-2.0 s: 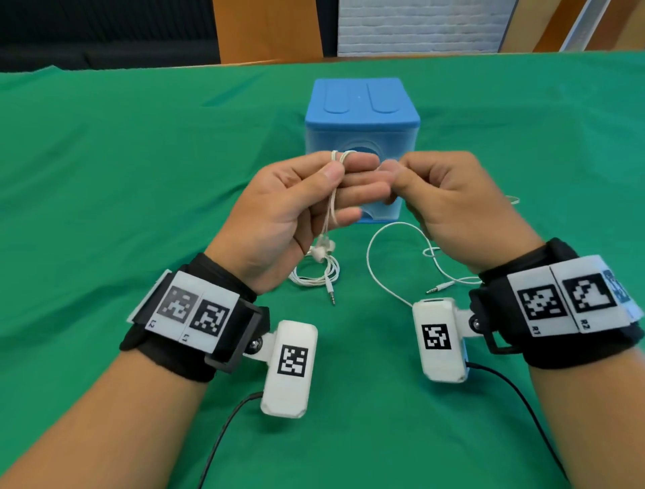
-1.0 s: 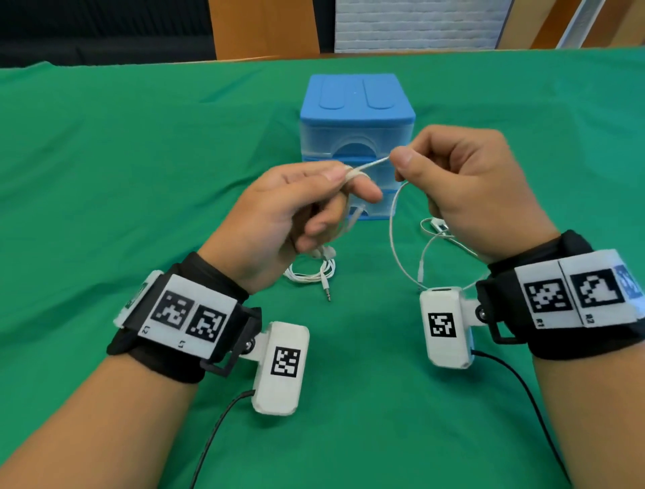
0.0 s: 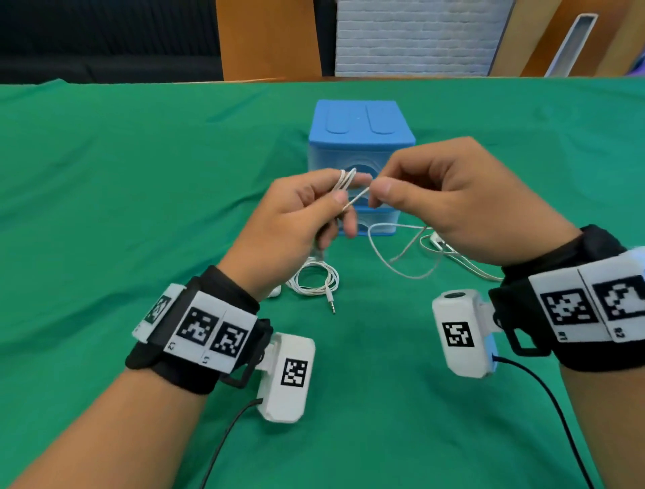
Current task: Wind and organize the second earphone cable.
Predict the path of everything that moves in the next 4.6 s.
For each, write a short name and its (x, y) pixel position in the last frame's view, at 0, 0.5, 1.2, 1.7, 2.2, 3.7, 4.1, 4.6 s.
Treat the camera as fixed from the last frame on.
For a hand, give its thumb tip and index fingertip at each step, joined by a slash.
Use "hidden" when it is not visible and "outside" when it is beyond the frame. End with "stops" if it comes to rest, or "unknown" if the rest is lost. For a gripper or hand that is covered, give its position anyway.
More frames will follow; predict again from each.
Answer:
white round-cable earphones: (350, 190) (261, 165) (231, 163) (307, 180) (342, 193) (335, 192) (354, 212) (354, 226)
left hand: (343, 194)/(365, 186) (234, 139)/(249, 137) (192, 133)/(204, 127) (302, 168)/(306, 157) (363, 215)/(361, 193) (325, 191)/(349, 179) (349, 196)/(363, 209) (355, 210)/(356, 233)
right hand: (371, 187)/(379, 208) (418, 190)/(417, 184) (432, 170)/(417, 203) (408, 205)/(396, 177) (398, 192)/(410, 170) (355, 207)/(349, 173) (359, 211)/(367, 228) (368, 209)/(376, 225)

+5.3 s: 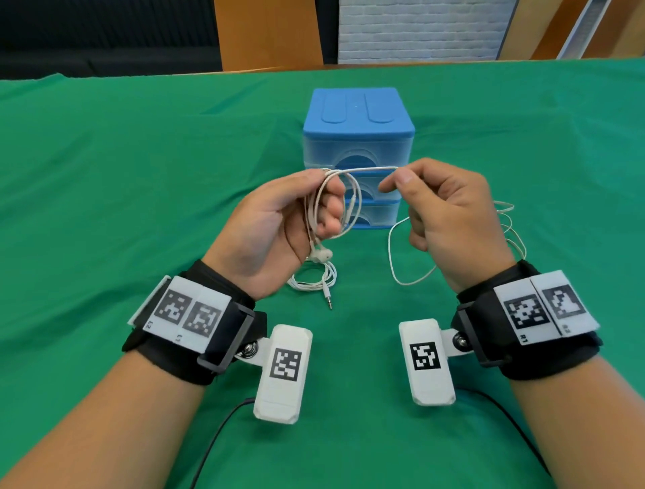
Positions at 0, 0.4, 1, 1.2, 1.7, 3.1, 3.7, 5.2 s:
white round-cable earphones: (335, 202) (348, 196) (348, 201) (313, 183) (353, 192) (309, 176) (316, 214) (340, 206)
left hand: (320, 176)/(342, 191) (327, 174)/(355, 186) (332, 177)/(352, 196) (314, 162)/(331, 140) (341, 170)/(371, 206) (307, 155)/(323, 138) (308, 178)/(329, 206) (336, 195)/(336, 184)
right hand: (402, 170)/(386, 189) (414, 160)/(393, 171) (404, 172)/(406, 188) (363, 217)/(364, 233) (378, 134)/(405, 161) (332, 223)/(361, 234) (323, 205)/(319, 187) (357, 196)/(353, 186)

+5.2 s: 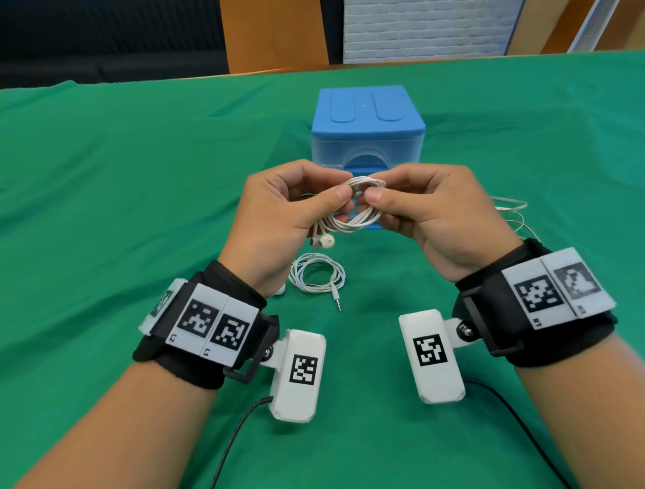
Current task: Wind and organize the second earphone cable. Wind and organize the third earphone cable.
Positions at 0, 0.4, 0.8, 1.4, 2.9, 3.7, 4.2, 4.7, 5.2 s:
white round-cable earphones: (351, 206) (359, 203) (361, 204) (358, 222) (388, 276) stops
beige flat-cable earphones: (511, 215) (511, 215) (511, 215) (511, 215) (482, 250) (514, 212) (490, 202) (494, 209) (463, 213)
left hand: (346, 195)/(346, 183) (352, 190)/(347, 169) (350, 183)/(347, 172) (352, 200)/(350, 195) (404, 237)/(404, 237) (465, 155)/(460, 166) (366, 110)/(367, 126) (412, 183)/(411, 168) (402, 118)/(400, 139)
right hand: (367, 195)/(364, 186) (374, 193)/(371, 198) (388, 196)/(375, 201) (375, 208)/(370, 199) (449, 245)/(459, 229) (457, 179)/(458, 129) (476, 171)/(486, 181) (486, 98)/(485, 117) (526, 56)/(519, 63)

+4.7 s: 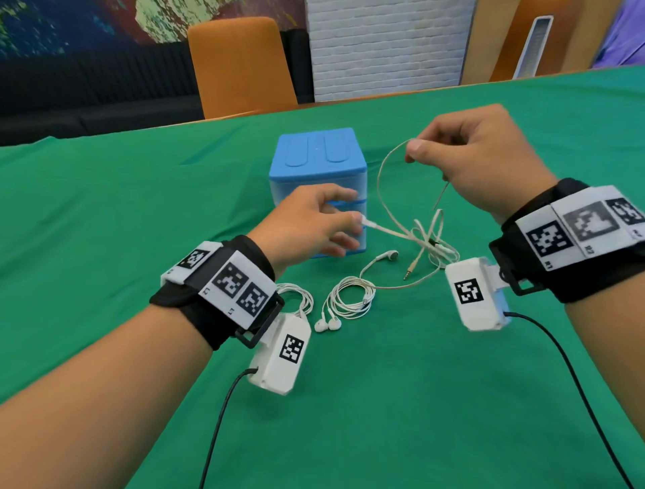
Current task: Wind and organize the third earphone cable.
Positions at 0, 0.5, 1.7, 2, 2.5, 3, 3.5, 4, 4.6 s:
beige flat-cable earphones: (421, 234) (395, 240) (335, 151) (320, 148) (322, 185) (309, 164) (305, 168) (301, 152) (287, 136)
left hand: (357, 216)/(356, 201) (336, 164)/(335, 183) (318, 171)/(330, 168) (281, 162)/(303, 149) (302, 174)/(313, 156) (298, 184)/(308, 175) (294, 171)/(306, 168) (297, 166)/(305, 153) (232, 149)/(235, 154)
right hand: (405, 142)/(409, 156) (431, 108)/(428, 113) (430, 83)/(426, 115) (465, 100)/(455, 123) (355, 148)/(345, 129) (348, 127)/(354, 142) (378, 119)/(375, 102) (330, 149)/(330, 160) (351, 152)/(357, 169)

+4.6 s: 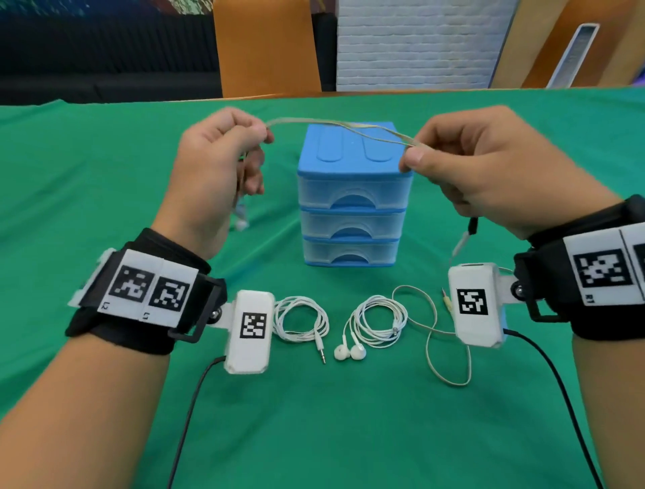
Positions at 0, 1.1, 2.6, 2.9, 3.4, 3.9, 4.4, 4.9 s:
beige flat-cable earphones: (338, 125) (363, 195) (348, 145) (367, 183) (355, 153) (314, 151) (372, 174) (368, 206)
left hand: (262, 133)/(265, 141) (327, 176)/(334, 199) (322, 137)/(336, 172) (352, 185)/(328, 228) (347, 157)/(372, 175) (302, 119)/(309, 79) (346, 202)/(380, 144) (377, 195)/(402, 202)
right hand: (406, 152)/(410, 173) (392, 195)/(383, 183) (381, 166)/(358, 169) (418, 165)/(402, 189) (361, 151)/(358, 162) (357, 192)/(354, 227) (410, 124)/(434, 172) (389, 158)/(411, 181)

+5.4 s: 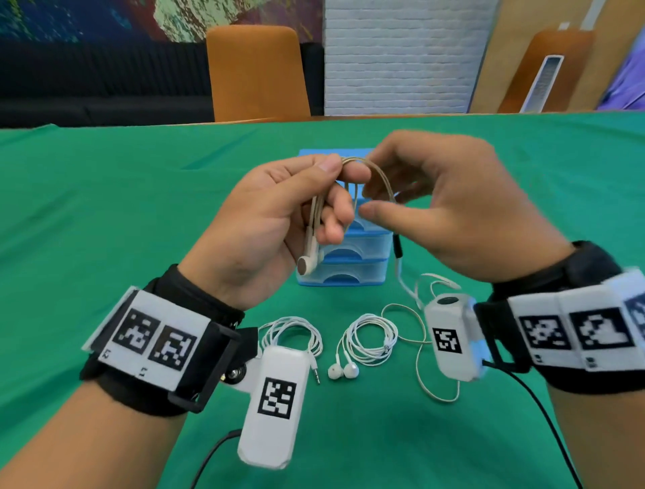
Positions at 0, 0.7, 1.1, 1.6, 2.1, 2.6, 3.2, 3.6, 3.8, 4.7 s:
beige flat-cable earphones: (338, 192) (309, 180) (321, 172) (343, 187) (326, 172) (343, 181) (337, 193) (324, 181) (310, 166) (307, 192)
left hand: (334, 162)/(360, 179) (313, 159)/(331, 137) (317, 181)/(339, 145) (345, 170)/(378, 184) (329, 164)/(344, 147) (340, 185)/(362, 194) (339, 188)/(347, 215) (321, 183)/(330, 209) (300, 161)/(308, 192) (303, 152)/(327, 189)
right hand: (366, 204)/(365, 186) (338, 201)/(334, 233) (345, 210)/(366, 254) (380, 163)/(396, 205) (333, 237)/(349, 272) (415, 153)/(426, 189) (356, 198)/(345, 166) (427, 155)/(442, 168) (411, 198)/(430, 209) (370, 175)/(364, 184)

